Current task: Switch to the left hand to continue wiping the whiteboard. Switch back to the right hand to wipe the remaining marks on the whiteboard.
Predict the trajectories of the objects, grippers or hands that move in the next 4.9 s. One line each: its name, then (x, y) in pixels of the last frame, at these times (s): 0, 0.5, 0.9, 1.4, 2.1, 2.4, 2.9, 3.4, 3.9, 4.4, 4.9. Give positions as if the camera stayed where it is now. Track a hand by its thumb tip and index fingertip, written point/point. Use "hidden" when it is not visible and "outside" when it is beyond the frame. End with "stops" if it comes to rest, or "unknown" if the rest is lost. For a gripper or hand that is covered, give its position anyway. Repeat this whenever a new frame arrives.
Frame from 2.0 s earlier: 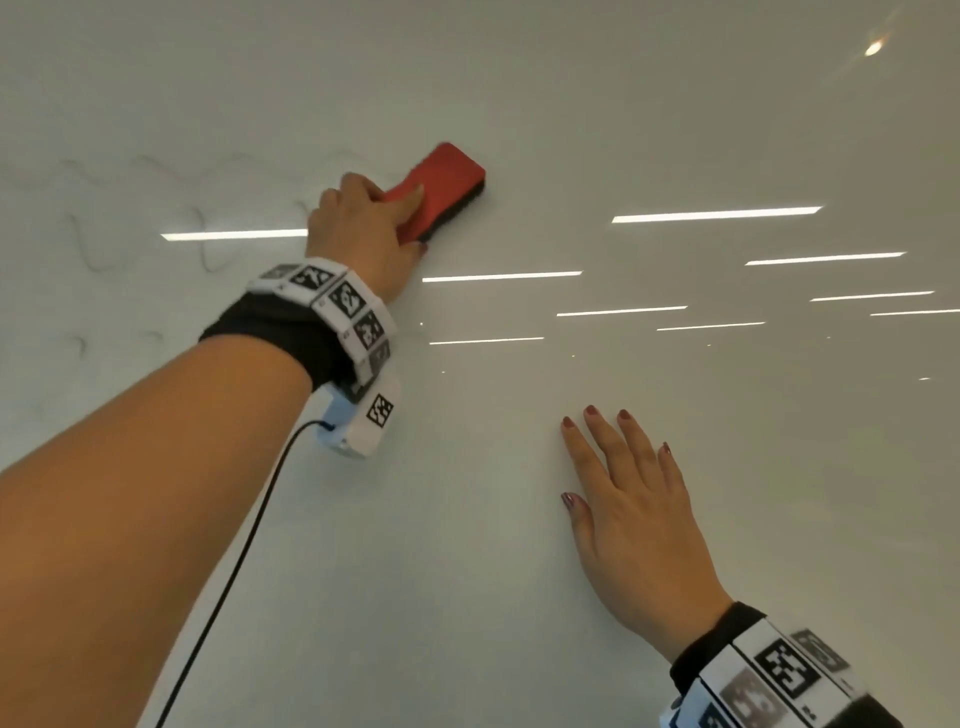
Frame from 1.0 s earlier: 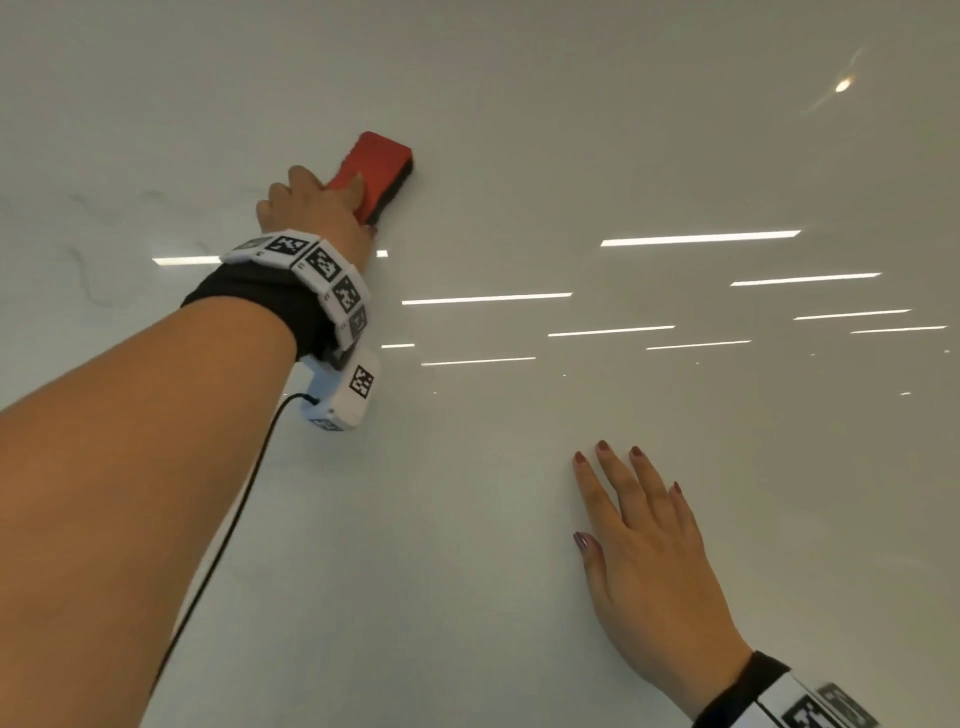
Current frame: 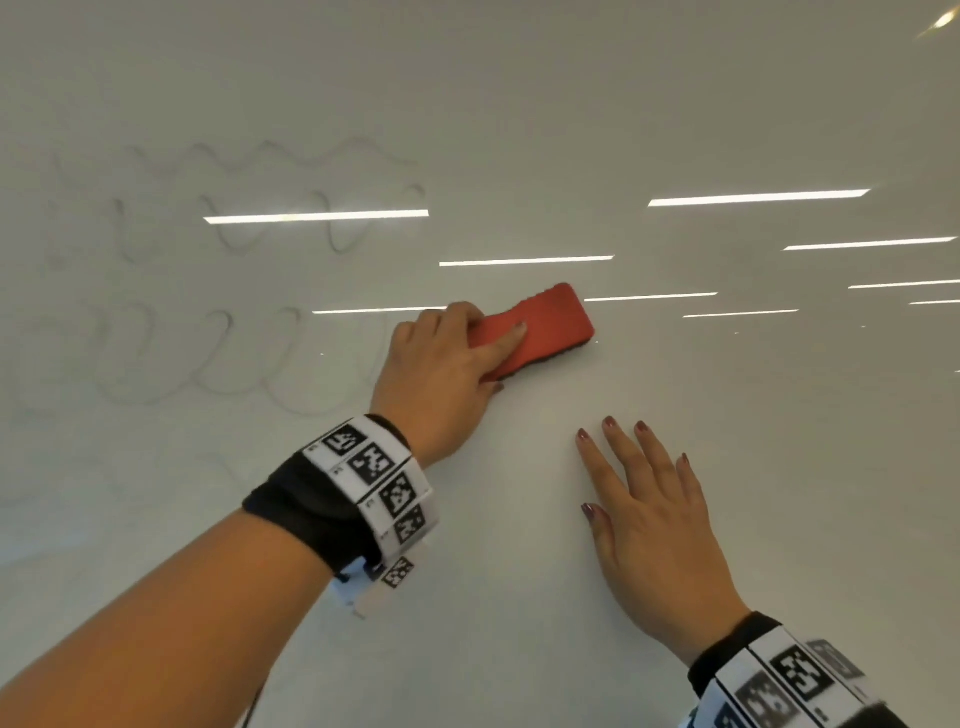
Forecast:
red whiteboard eraser: (526, 332) (414, 178) (500, 334) (478, 435) (499, 479) (478, 450) (482, 661) outside outside outside outside
left hand: (498, 374)/(517, 317) (420, 229)/(404, 177) (473, 381)/(490, 321) (433, 478)/(467, 420) (353, 574)/(326, 477) (296, 580)/(285, 498) (298, 577)/(285, 500) (294, 578)/(281, 497) (295, 580)/(285, 498) (247, 651)/(230, 568) (248, 651)/(232, 570)
right hand: (597, 506)/(592, 442) (598, 509)/(589, 443) (596, 508)/(588, 441) (592, 503)/(589, 436) (514, 528)/(503, 468) (481, 504)/(483, 441) (533, 719)/(481, 652) outside outside outside outside

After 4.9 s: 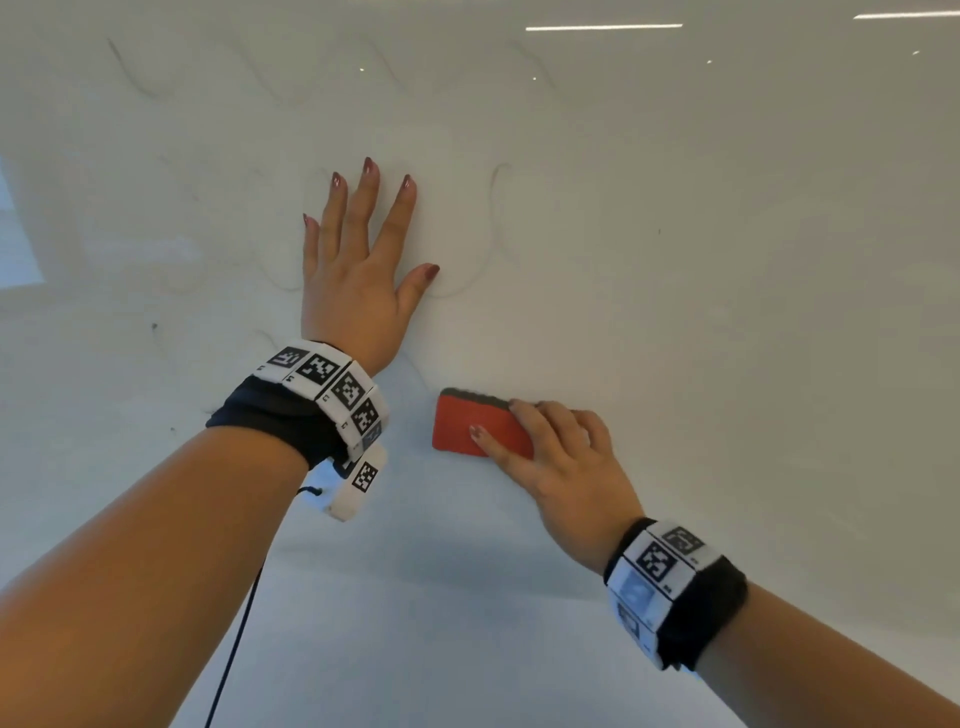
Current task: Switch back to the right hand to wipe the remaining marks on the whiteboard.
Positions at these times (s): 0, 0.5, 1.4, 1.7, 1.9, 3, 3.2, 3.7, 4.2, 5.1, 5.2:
red whiteboard eraser: (492, 428) (511, 402) (578, 171) (490, 300) (512, 379) (484, 200) (483, 148) (521, 175) (383, 202) (439, 62) (464, 44)
left hand: (426, 259)/(400, 182) (426, 262)/(399, 185) (416, 268)/(401, 192) (384, 251)/(366, 173) (316, 238)/(287, 165) (320, 242)/(295, 171) (319, 245)/(295, 176) (316, 241)/(292, 173) (319, 245)/(298, 180) (354, 141)/(326, 51) (354, 140)/(329, 52)
right hand: (546, 467)/(491, 424) (559, 444)/(508, 397) (587, 249)/(581, 164) (534, 355)/(487, 290) (564, 410)/(507, 363) (511, 261)/(487, 184) (512, 223)/(488, 135) (555, 232)/(528, 165) (437, 257)/(384, 194) (496, 142)/(445, 52) (517, 116)/(472, 31)

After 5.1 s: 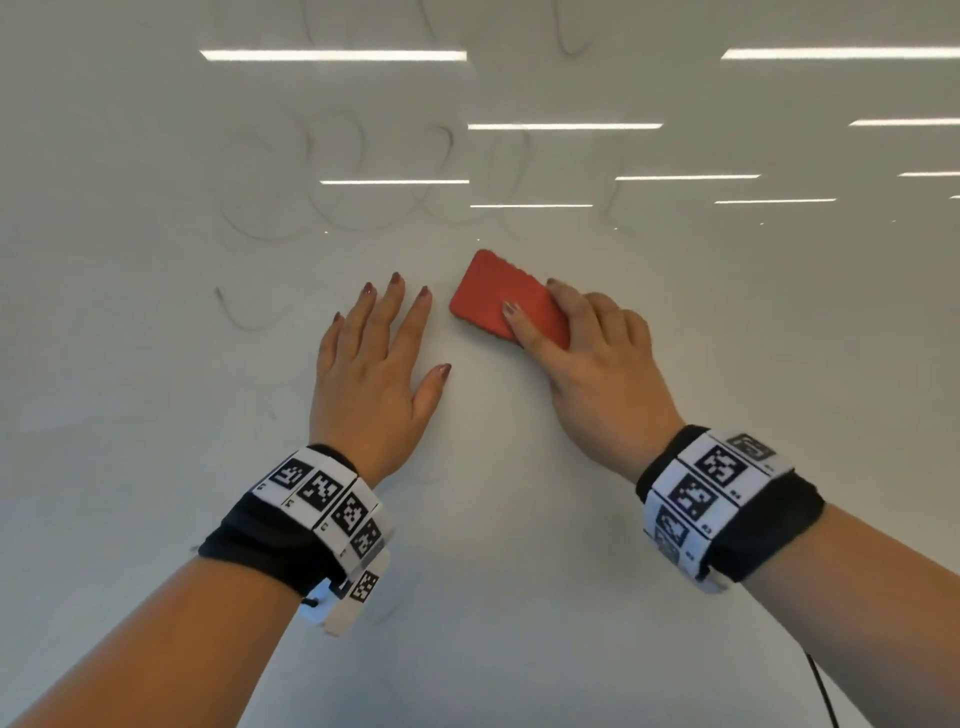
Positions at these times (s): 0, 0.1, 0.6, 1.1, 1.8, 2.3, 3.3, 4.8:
red whiteboard eraser: (514, 305) (534, 292) (511, 198) (598, 139) (569, 163) (483, 101) (509, 94) outside
left hand: (438, 364)/(416, 296) (438, 364)/(418, 296) (438, 366)/(419, 299) (438, 367)/(418, 301) (440, 263)/(404, 189) (438, 250)/(405, 179) (446, 229)/(403, 144) (448, 215)/(411, 136)
right hand: (562, 361)/(522, 300) (579, 342)/(542, 285) (528, 275)/(516, 201) (596, 208)/(608, 125) (583, 231)/(575, 162) (508, 163)/(492, 93) (528, 160)/(512, 106) (560, 10)/outside

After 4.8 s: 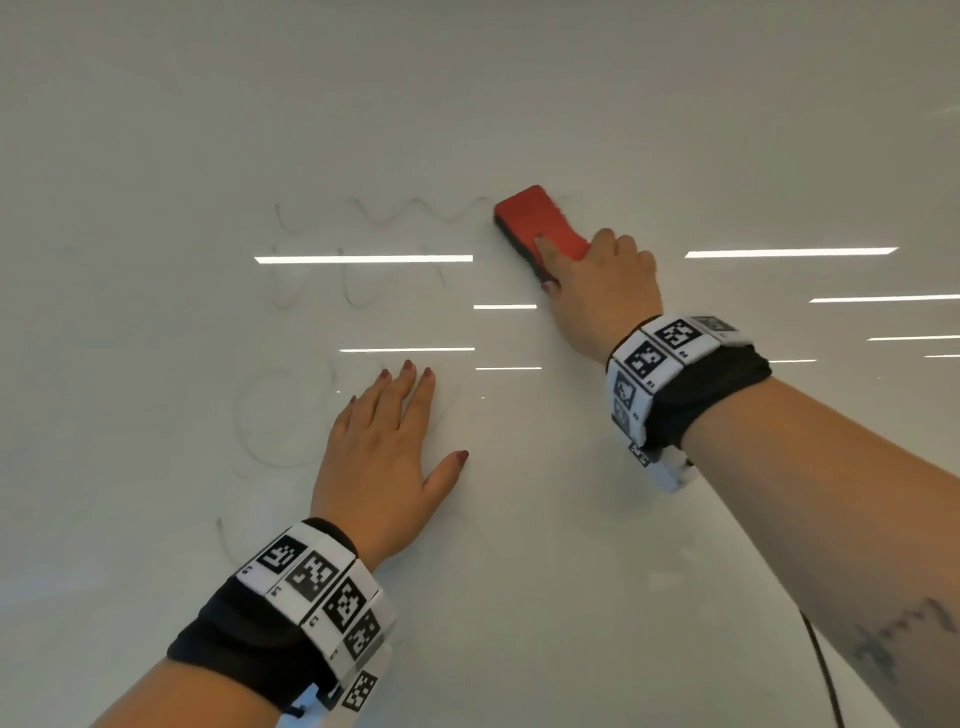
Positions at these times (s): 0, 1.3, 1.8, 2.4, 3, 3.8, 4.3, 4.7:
red whiteboard eraser: (543, 237) (488, 352) (574, 288) (531, 310) (415, 352) (385, 286) (441, 233) (468, 254)
left hand: (460, 447)/(427, 371) (460, 449)/(426, 370) (460, 447)/(424, 369) (363, 425)/(326, 348) (283, 445)/(259, 372) (273, 447)/(258, 370) stops
right hand: (555, 275)/(548, 227) (505, 398)/(490, 342) (562, 334)/(572, 280) (530, 360)/(535, 303) (423, 407)/(424, 349) (393, 330)/(390, 276) (434, 273)/(446, 224) (468, 293)/(475, 242)

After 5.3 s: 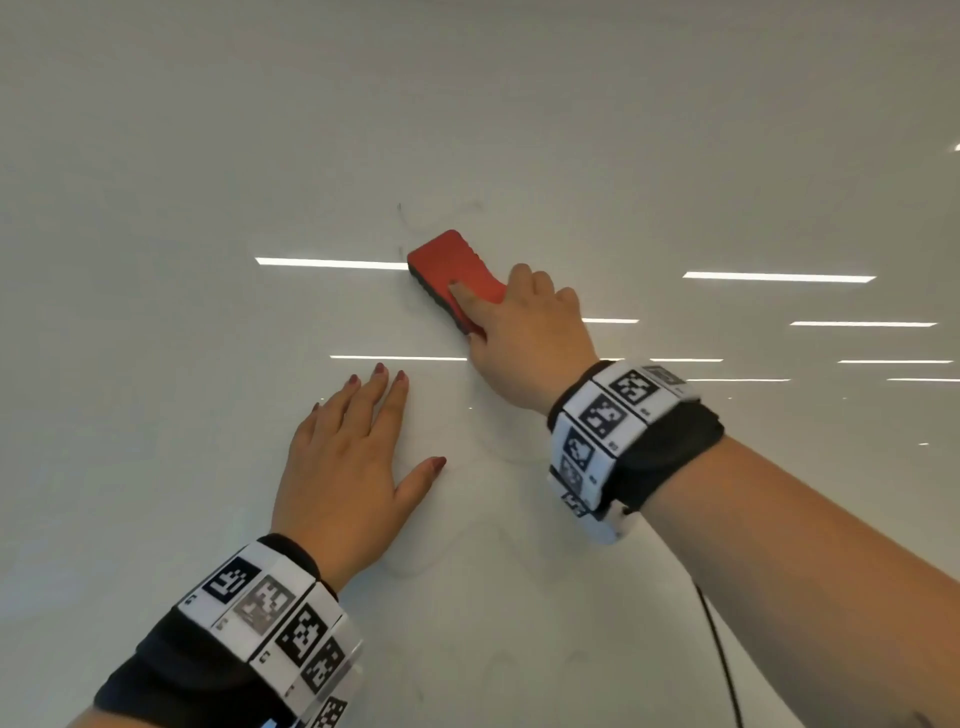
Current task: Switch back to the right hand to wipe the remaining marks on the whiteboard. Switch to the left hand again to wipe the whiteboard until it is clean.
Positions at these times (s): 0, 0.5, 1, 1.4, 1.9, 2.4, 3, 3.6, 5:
red whiteboard eraser: (458, 281) (431, 264) (522, 233) (427, 269) (392, 232) (405, 247) (509, 406) (553, 463) (390, 385)
left hand: (437, 454)/(397, 379) (436, 454)/(398, 380) (436, 457)/(399, 375) (436, 456)/(400, 378) (434, 456)/(401, 374) (434, 457)/(398, 373) (434, 458)/(397, 376) (435, 455)/(397, 376) (393, 416)/(375, 354)
right hand: (473, 321)/(460, 269) (442, 308)/(431, 256) (534, 271)/(526, 226) (440, 306)/(431, 252) (405, 272)/(393, 220) (415, 283)/(407, 232) (523, 459)/(507, 396) (581, 530)/(559, 462) (689, 507)/(688, 445)

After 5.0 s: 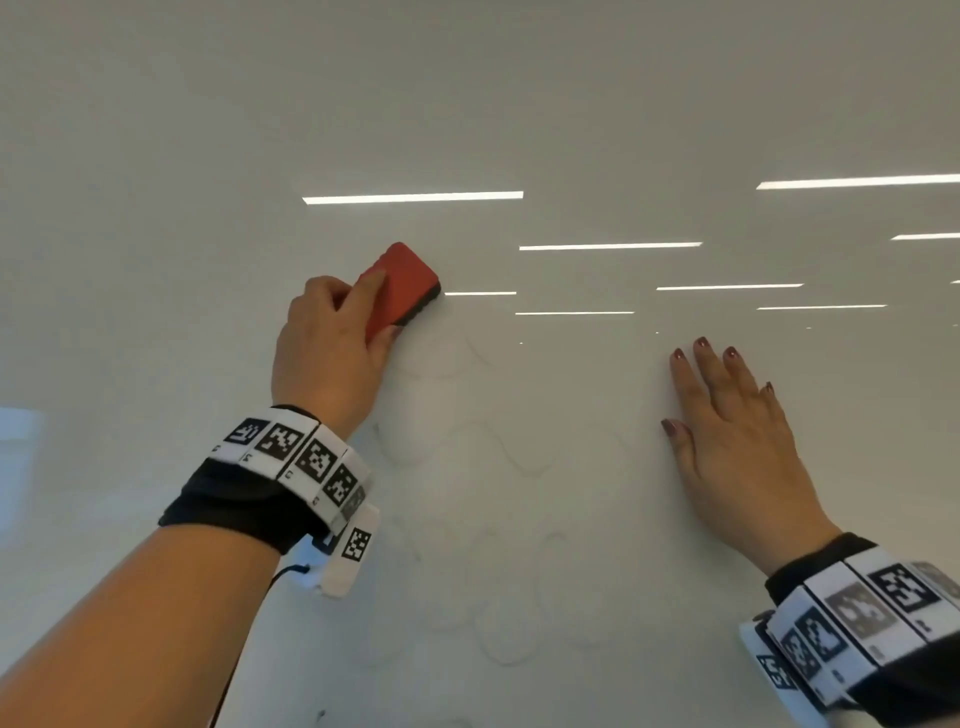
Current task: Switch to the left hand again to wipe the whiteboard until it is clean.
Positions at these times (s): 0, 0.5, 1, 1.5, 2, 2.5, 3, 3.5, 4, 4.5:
red whiteboard eraser: (387, 299) (532, 419) (543, 362) (542, 360) (588, 464) (431, 372) (447, 406) (445, 426) (408, 457) (594, 645)
left hand: (391, 328)/(373, 270) (522, 473)/(529, 402) (538, 420)/(533, 346) (537, 415)/(528, 343) (594, 520)/(582, 441) (436, 418)/(419, 349) (453, 457)/(438, 384) (445, 479)/(436, 405) (417, 510)/(399, 436) (584, 721)/(595, 628)
right hand: (677, 411)/(685, 353) (672, 423)/(681, 356) (685, 429)/(682, 362) (710, 446)/(684, 374) (715, 451)/(685, 372) (715, 465)/(684, 380) (708, 468)/(681, 382) (640, 499)/(634, 428) (644, 502)/(638, 430) (648, 510)/(635, 437)

